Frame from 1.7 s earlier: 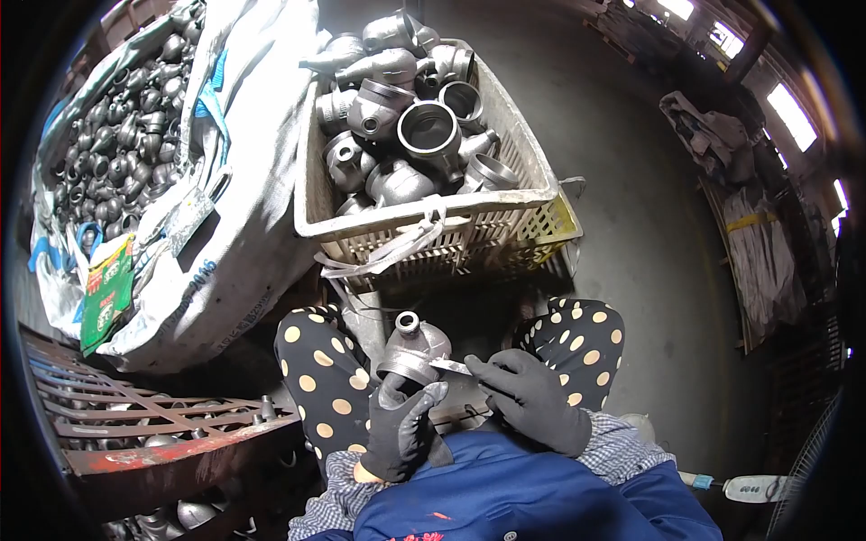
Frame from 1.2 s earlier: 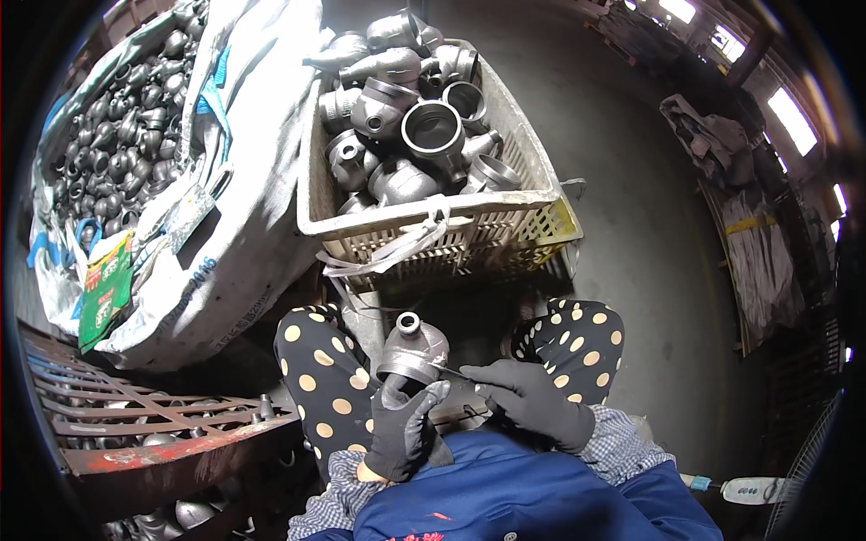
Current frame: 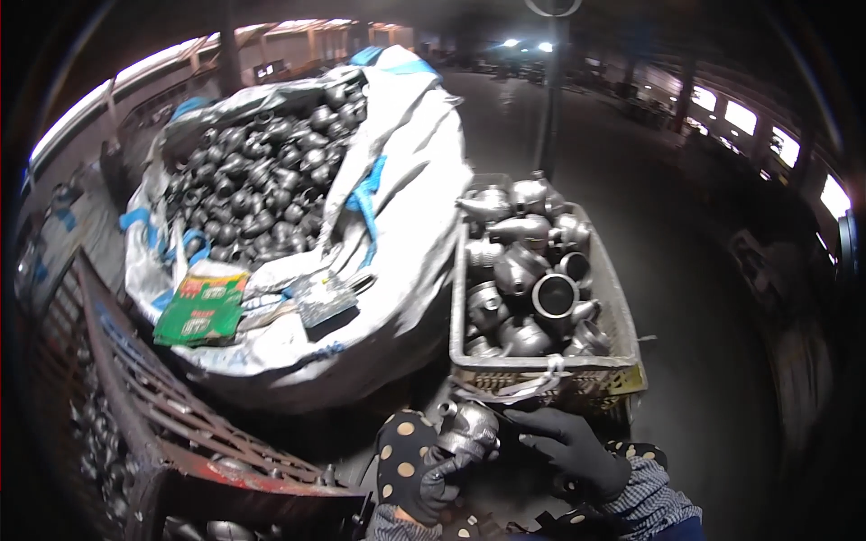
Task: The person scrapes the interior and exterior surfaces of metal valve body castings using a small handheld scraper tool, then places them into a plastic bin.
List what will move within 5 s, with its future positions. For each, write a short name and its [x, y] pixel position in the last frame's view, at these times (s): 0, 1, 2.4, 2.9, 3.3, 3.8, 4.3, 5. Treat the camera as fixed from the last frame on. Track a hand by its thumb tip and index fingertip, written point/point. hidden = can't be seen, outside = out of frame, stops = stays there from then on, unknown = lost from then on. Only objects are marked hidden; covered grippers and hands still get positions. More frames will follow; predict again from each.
metal valve body casting: [468, 429] [430, 428] [434, 424] [471, 451] stops
small metal scraper tool: [502, 417] [340, 298] [482, 439] [505, 464] [502, 464] [497, 464] [496, 466] [503, 470]
left hand: [463, 447]/[476, 429] [429, 463]/[432, 430] [442, 457]/[441, 433] [475, 494]/[484, 469] [483, 492]/[491, 473] [483, 485]/[486, 476] [486, 486]/[487, 475] [476, 492]/[479, 475]
right hand: [527, 444]/[512, 411] [357, 294]/[351, 292] [511, 465]/[497, 437] [539, 487]/[523, 462] [540, 489]/[520, 464] [530, 486]/[513, 464] [529, 490]/[512, 466] [534, 488]/[519, 468]

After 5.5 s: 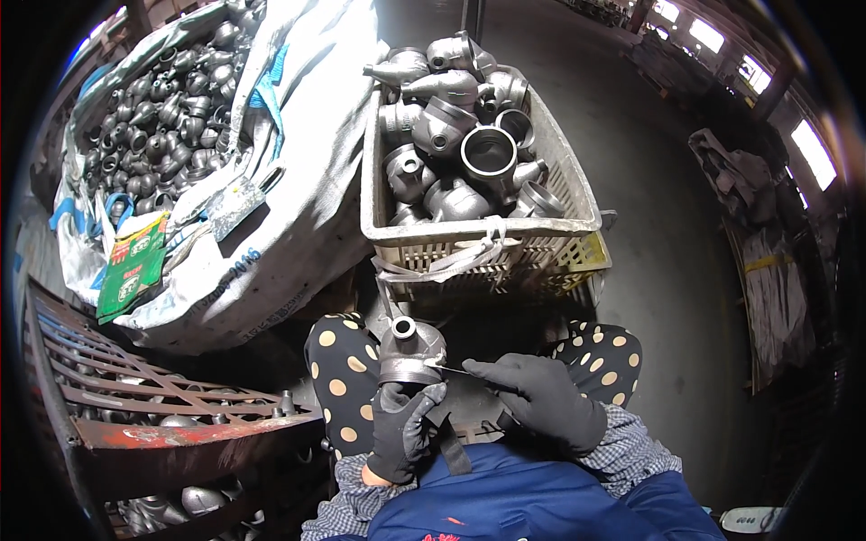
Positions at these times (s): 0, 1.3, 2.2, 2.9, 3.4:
metal valve body casting: [411, 353] [444, 357] stops
small metal scraper tool: [453, 369] [483, 329] [483, 328] [475, 330] [462, 341]
left hand: [434, 393]/[436, 382] [451, 396]/[455, 380] [443, 399]/[448, 370] [437, 400]/[444, 382] [449, 402]/[452, 384]
right hand: [496, 388]/[470, 365] [467, 372]/[464, 325] [469, 367]/[467, 331] [468, 378]/[469, 328] [454, 370]/[457, 334]

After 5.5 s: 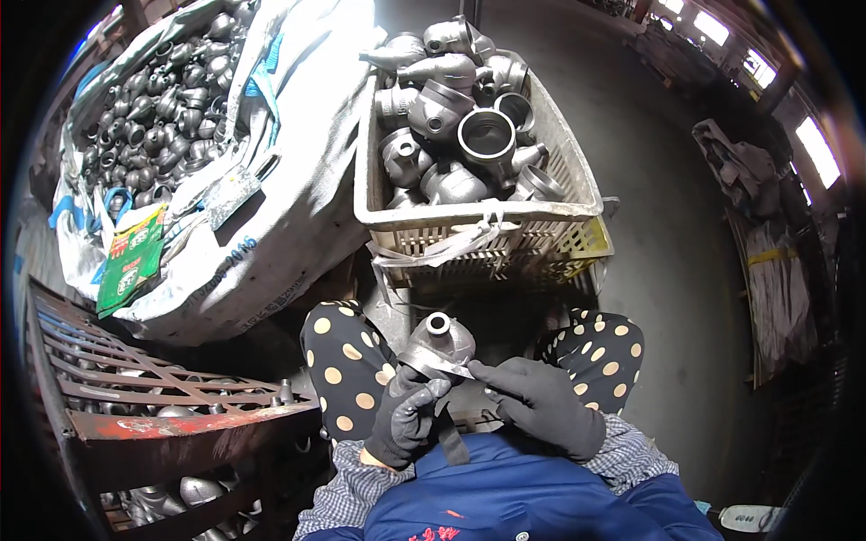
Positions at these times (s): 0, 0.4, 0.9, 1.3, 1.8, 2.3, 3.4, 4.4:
small metal scraper tool: [457, 369] [463, 371] [464, 366] [465, 367] [463, 372] [464, 372] [462, 376] [472, 331]
left hand: [430, 390]/[438, 361] [435, 386]/[439, 364] [443, 384]/[444, 367] [444, 387]/[444, 365] [436, 386]/[439, 370] [440, 386]/[440, 369] [449, 383]/[449, 368] [449, 390]/[451, 365]
right hand: [505, 400]/[474, 366] [507, 399]/[479, 366] [507, 395]/[482, 365] [511, 397]/[483, 365] [510, 399]/[482, 368] [511, 399]/[482, 369] [502, 395]/[480, 365] [469, 371]/[474, 317]

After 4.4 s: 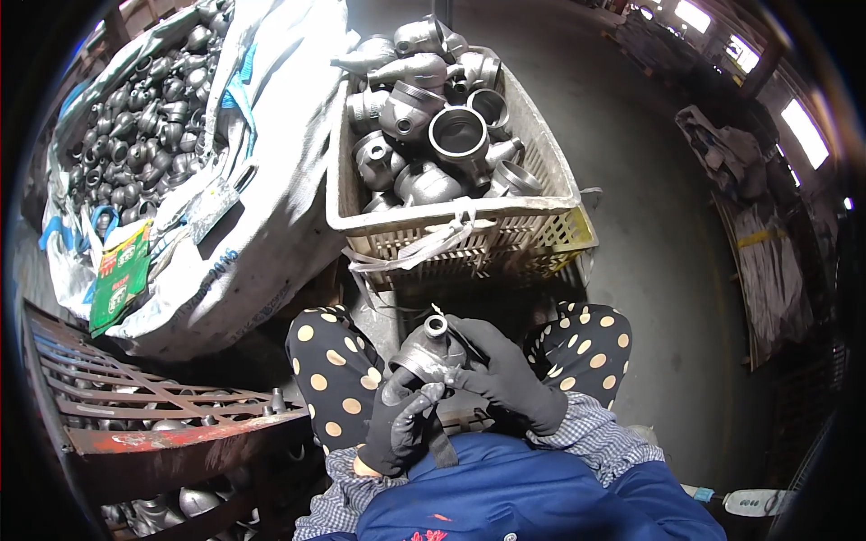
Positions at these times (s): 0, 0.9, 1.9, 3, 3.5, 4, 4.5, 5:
metal valve body casting: [432, 352] [485, 358] [498, 342] [478, 354] [489, 353] [495, 351] stops
small metal scraper tool: [453, 331] [502, 302] [543, 287] [515, 320] [529, 301] [534, 297] [539, 296] [563, 292]
left hand: [433, 392]/[434, 366] [465, 395]/[462, 338] [486, 402]/[488, 373] [468, 362]/[451, 314] [496, 371]/[471, 311] [495, 379]/[478, 315] [491, 380]/[486, 319] [487, 390]/[472, 336]
right hand: [452, 371]/[454, 317] [477, 339]/[481, 301] [511, 316]/[511, 296] [490, 342]/[492, 320] [500, 328]/[499, 312] [503, 326]/[503, 310] [506, 327]/[505, 312] [530, 315]/[526, 308]

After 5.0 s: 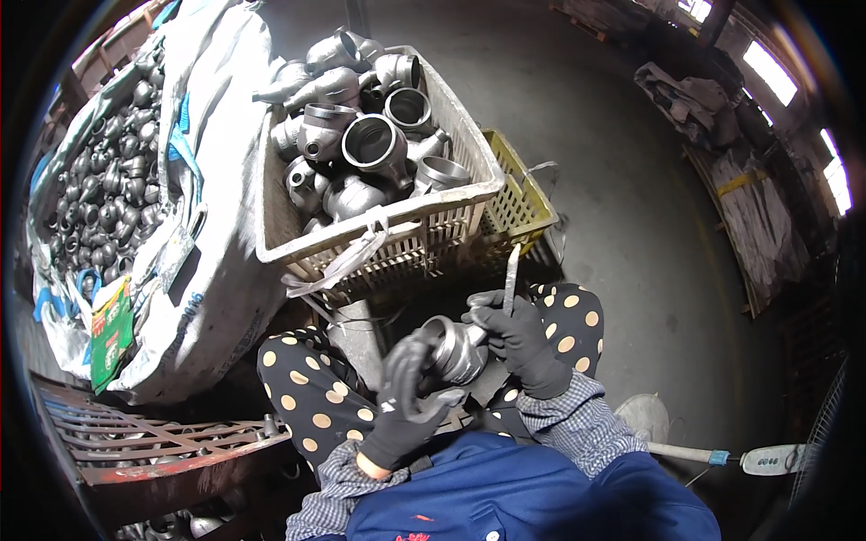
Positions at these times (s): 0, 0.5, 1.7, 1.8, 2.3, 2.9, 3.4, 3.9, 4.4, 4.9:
metal valve body casting: [455, 350] [447, 342] [378, 372] [283, 370] hidden hidden hidden hidden hidden hidden
metal valve body casting: [326, 133] [326, 133] [326, 133] [326, 133] [326, 133] [328, 128] [316, 152] [383, 350] [411, 349] [412, 356]
small metal scraper tool: [510, 279] [508, 291] [467, 306] [465, 311] [439, 336] [437, 339] [440, 334] [443, 282] [470, 299] [452, 328]
left hand: [447, 391]/[417, 339] [394, 365]/[396, 345] [335, 374]/[327, 347] [238, 395]/[224, 367] [147, 438]/[133, 420] [319, 144]/[313, 107] [297, 133]/[296, 124] [333, 353]/[335, 340] [346, 352]/[361, 332] [382, 368]/[387, 345]
right hand: [478, 309]/[474, 301] [489, 310]/[477, 308] [464, 329]/[445, 330] [462, 331]/[445, 332] [442, 366]/[426, 355] [438, 361]/[426, 358] [441, 355]/[432, 359] [441, 311]/[417, 313] [445, 330]/[446, 324] [437, 353]/[437, 334]

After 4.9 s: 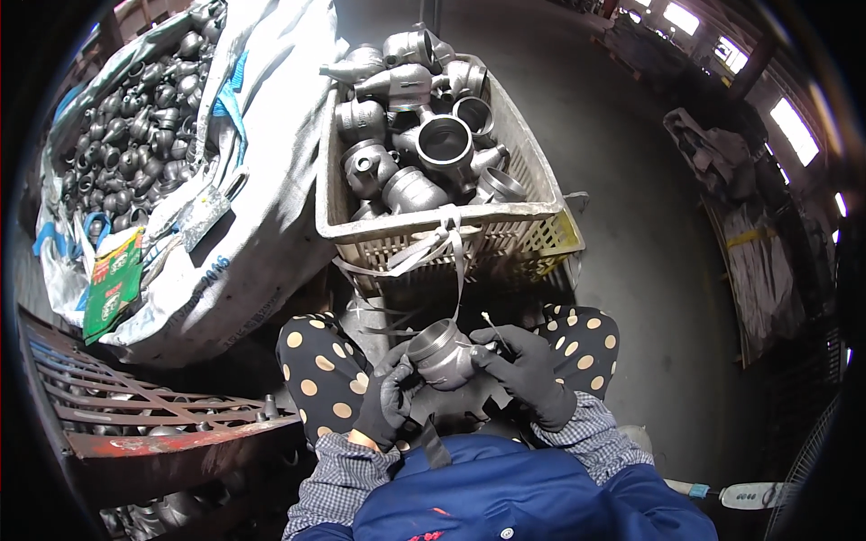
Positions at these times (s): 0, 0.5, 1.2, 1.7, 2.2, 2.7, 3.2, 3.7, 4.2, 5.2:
metal valve body casting: [442, 356] [434, 361] [463, 355] [415, 357] [376, 374] [379, 377] [381, 378] [381, 378] [384, 381] [385, 386]
small metal scraper tool: [495, 333] [510, 337] [529, 316] [489, 344] [425, 346] [409, 353] [408, 354] [406, 354] [421, 332] [402, 343]
left hand: [409, 364]/[416, 342] [404, 366]/[401, 336] [418, 370]/[405, 341] [366, 369]/[417, 350] [329, 371]/[384, 352] [342, 379]/[377, 350] [344, 379]/[374, 351] [349, 379]/[381, 352] [350, 383]/[384, 359] [354, 390]/[375, 352]
right hand: [478, 354]/[479, 336] [486, 367]/[483, 346] [507, 348]/[499, 342] [470, 375]/[458, 362] [465, 364]/[442, 336] [468, 368]/[431, 347] [457, 362]/[435, 348] [449, 361]/[434, 349] [429, 362]/[426, 347] [406, 373]/[417, 372]

